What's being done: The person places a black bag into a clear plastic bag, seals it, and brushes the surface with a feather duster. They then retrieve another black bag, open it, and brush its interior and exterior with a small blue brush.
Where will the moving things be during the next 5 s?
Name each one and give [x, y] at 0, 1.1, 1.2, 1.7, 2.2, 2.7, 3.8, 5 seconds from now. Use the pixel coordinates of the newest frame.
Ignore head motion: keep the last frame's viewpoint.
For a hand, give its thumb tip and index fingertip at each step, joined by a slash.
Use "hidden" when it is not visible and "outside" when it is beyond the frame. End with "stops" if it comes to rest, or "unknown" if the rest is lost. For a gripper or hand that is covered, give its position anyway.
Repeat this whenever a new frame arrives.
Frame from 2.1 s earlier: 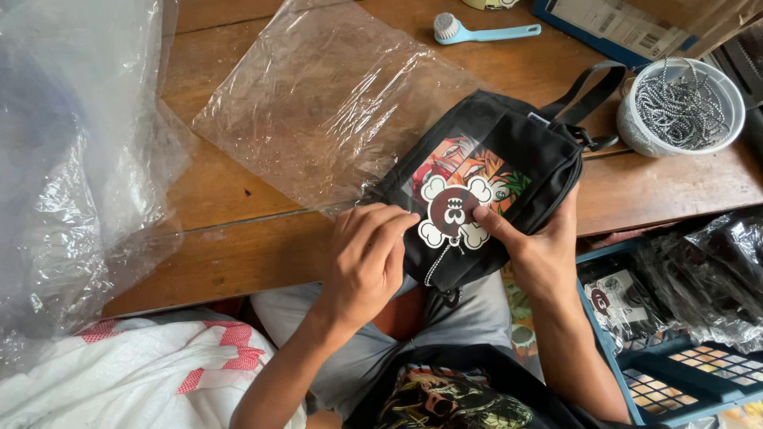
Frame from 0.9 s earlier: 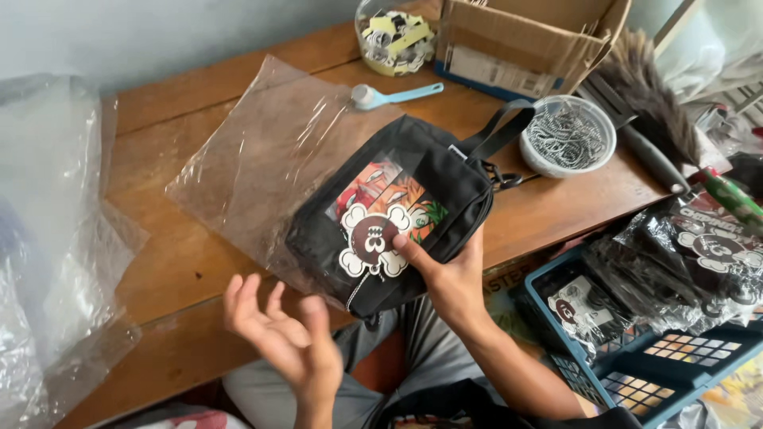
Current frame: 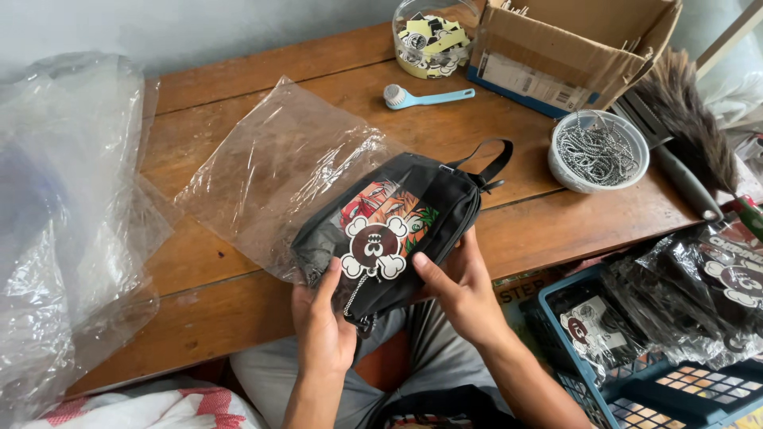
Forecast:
black pouch with skull tag: [387, 232] [358, 240] [354, 241] [357, 246] [351, 236] [346, 216] [289, 210] [309, 178]
clear plastic bag: [286, 179] [271, 181] [269, 180] [279, 175] [279, 182] [304, 165] [269, 184] [308, 202]
left hand: [337, 261]/[321, 236] [317, 277]/[303, 267] [314, 280]/[302, 261] [320, 270]/[319, 250] [306, 275]/[291, 251] [326, 273]/[326, 263] [375, 261]/[366, 233] [434, 273]/[428, 243]
right hand: [418, 255]/[434, 211] [472, 196]/[494, 148] [460, 207]/[494, 154] [414, 272]/[401, 253] [412, 248]/[402, 240] [386, 249]/[363, 232] [352, 247]/[322, 204] [338, 219]/[319, 162]

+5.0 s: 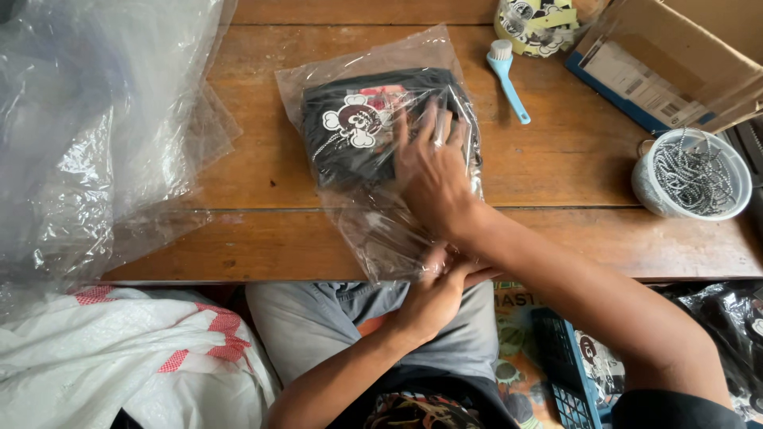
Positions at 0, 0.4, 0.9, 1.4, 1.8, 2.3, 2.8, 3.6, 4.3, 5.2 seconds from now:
black pouch with skull tag: [384, 125] [388, 127] [386, 110] [383, 89] [391, 89] [388, 97] [381, 90] stops
clear plastic bag: [384, 149] [391, 151] [390, 139] [395, 144] [401, 143] [400, 161] [397, 161] [399, 164] [404, 153] [400, 152]
left hand: [488, 254]/[489, 223] [463, 371]/[454, 345] [386, 204]/[407, 193] [381, 221]/[407, 210] [413, 297]/[397, 227] [402, 174]/[392, 98] [421, 178]/[395, 80] [411, 150]/[394, 94] [437, 230]/[415, 191] [436, 183]/[418, 188]
right hand: [403, 175]/[399, 111] [407, 214]/[408, 136] [408, 177]/[391, 141] [412, 167]/[400, 104] [423, 271]/[433, 196] [428, 176]/[425, 109] [421, 138]/[422, 85] [506, 14]/outside [531, 3]/[548, 6] outside

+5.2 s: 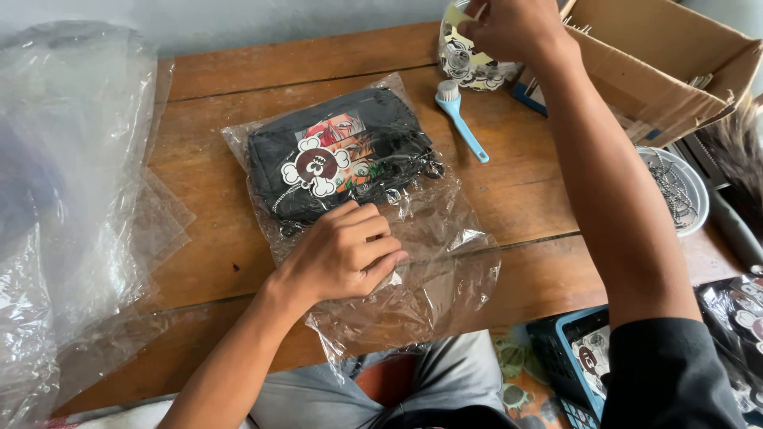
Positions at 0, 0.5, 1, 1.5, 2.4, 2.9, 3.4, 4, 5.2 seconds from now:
black pouch with skull tag: [340, 155] [340, 155] [340, 155] [340, 155] [342, 155] [334, 158] [320, 163] [327, 158] [328, 164]
clear plastic bag: [364, 220] [358, 220] [350, 224] [348, 228] [352, 224] [347, 227] [339, 232] [354, 225] [358, 226]
logo sticker with yellow backing: [458, 17] [396, 176] [398, 215] [400, 244] hidden hidden [345, 154] stops
left hand: [406, 247]/[389, 254] [400, 245]/[382, 249] [388, 234]/[376, 243] [387, 245]/[384, 238] [412, 265]/[406, 261] [410, 267]/[406, 262] [424, 297]/[409, 273] [404, 253]/[389, 173] [351, 214]/[315, 142]
right hand: [462, 28]/[473, 20] [427, 181]/[428, 184] [428, 316]/[417, 314] [415, 262]/[399, 254] [341, 180]/[330, 128] [320, 202]/[321, 144] [340, 247]/[326, 183] [403, 378]/[391, 350] [353, 181]/[339, 133]

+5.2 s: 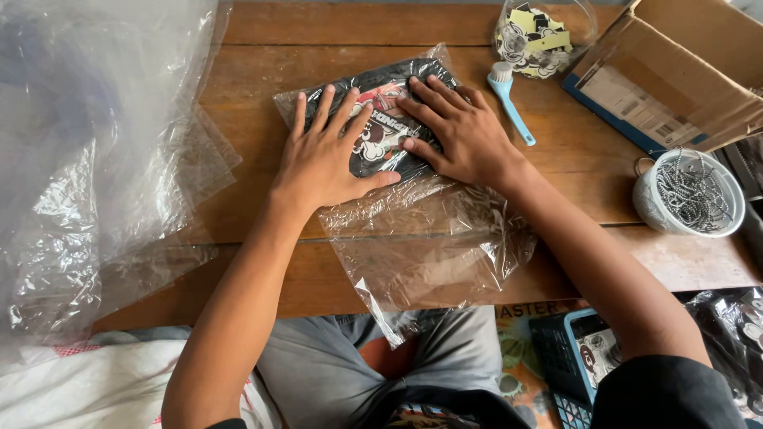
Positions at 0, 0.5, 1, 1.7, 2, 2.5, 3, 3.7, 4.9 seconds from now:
black pouch with skull tag: [381, 125] [382, 120] [382, 121] [381, 123] [382, 123] [390, 124] [393, 126] [445, 167] [431, 186]
clear plastic bag: [403, 191] [406, 192] [406, 192] [407, 193] [408, 196] [415, 198] [412, 194] [440, 222] [433, 196]
left hand: [397, 179]/[368, 104] [401, 186]/[369, 107] [400, 188]/[370, 107] [401, 188]/[370, 107] [399, 190]/[370, 108] [356, 180]/[299, 166] [347, 214]/[312, 202] [317, 198]/[272, 180] [368, 147]/[340, 112]
right hand: [405, 144]/[396, 97] [418, 158]/[407, 106] [432, 167]/[422, 114] [431, 170]/[422, 118] [430, 171]/[422, 121] [474, 156]/[480, 115] [486, 159]/[491, 120] [566, 145]/[609, 103] [512, 159]/[519, 120]

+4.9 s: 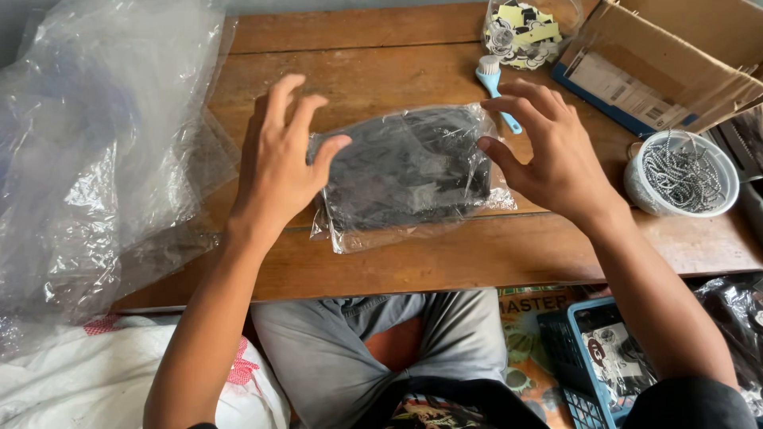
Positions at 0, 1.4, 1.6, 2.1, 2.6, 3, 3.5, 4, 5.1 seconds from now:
left hand: [348, 137]/[320, 106] [431, 210]/[423, 145] [431, 210]/[420, 155] [417, 221]/[408, 161] [422, 229]/[405, 165] [423, 231]/[404, 168] [412, 253]/[405, 175] [405, 234]/[399, 184] [403, 232]/[394, 188]
right hand: [483, 143]/[487, 106] [411, 183]/[410, 122] [414, 186]/[413, 133] [413, 224]/[415, 149] [414, 225]/[411, 153] [413, 235]/[409, 165] [427, 237]/[421, 167] [740, 146]/outside unknown

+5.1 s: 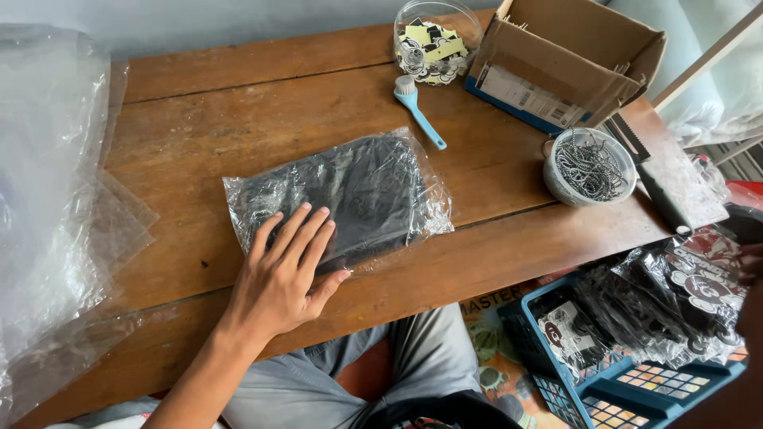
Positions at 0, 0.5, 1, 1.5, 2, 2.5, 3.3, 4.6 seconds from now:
black pouch with skull tag: [336, 203] [354, 195] [330, 209] [323, 216] [357, 184] [300, 211] [362, 180] [316, 184]
clear plastic bag: [340, 203] [358, 197] [330, 209] [323, 216] [361, 186] [304, 211] [365, 183] [321, 177]
feather duster: hidden [330, 243] [441, 181] [408, 191] [348, 225] [362, 192] [360, 232] [511, 148]
left hand: [348, 270]/[331, 226] [343, 278]/[323, 253] [347, 275]/[334, 223] [346, 273]/[335, 223] [342, 276]/[311, 270] [344, 267]/[329, 227] [328, 258]/[308, 271] [268, 144]/[268, 130]

